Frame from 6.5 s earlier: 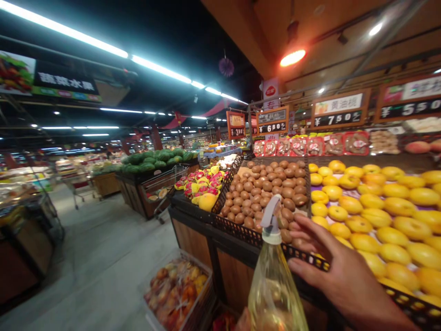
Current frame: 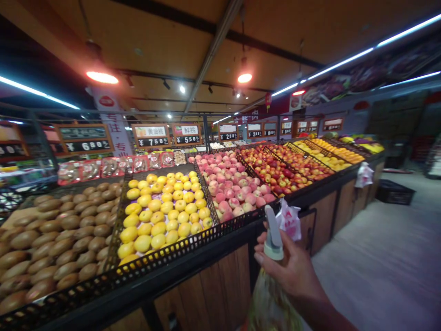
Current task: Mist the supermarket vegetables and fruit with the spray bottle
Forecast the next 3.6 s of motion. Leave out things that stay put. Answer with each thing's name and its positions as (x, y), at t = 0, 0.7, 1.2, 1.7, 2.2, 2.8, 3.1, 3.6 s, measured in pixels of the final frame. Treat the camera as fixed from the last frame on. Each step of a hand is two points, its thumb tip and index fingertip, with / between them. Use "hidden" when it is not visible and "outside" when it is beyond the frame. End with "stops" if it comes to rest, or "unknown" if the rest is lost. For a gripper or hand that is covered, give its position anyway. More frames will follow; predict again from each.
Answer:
clear spray bottle with yellowish body: (274, 287) (293, 231) (274, 202) (264, 196) (269, 182) (262, 184) (258, 190) (254, 198)
right hand: (255, 250)/(261, 232) (282, 214)/(285, 206) (267, 193)/(270, 191) (258, 176)/(259, 177) (262, 164)/(260, 165) (252, 167)/(251, 167) (246, 174)/(246, 172) (243, 180)/(240, 177)

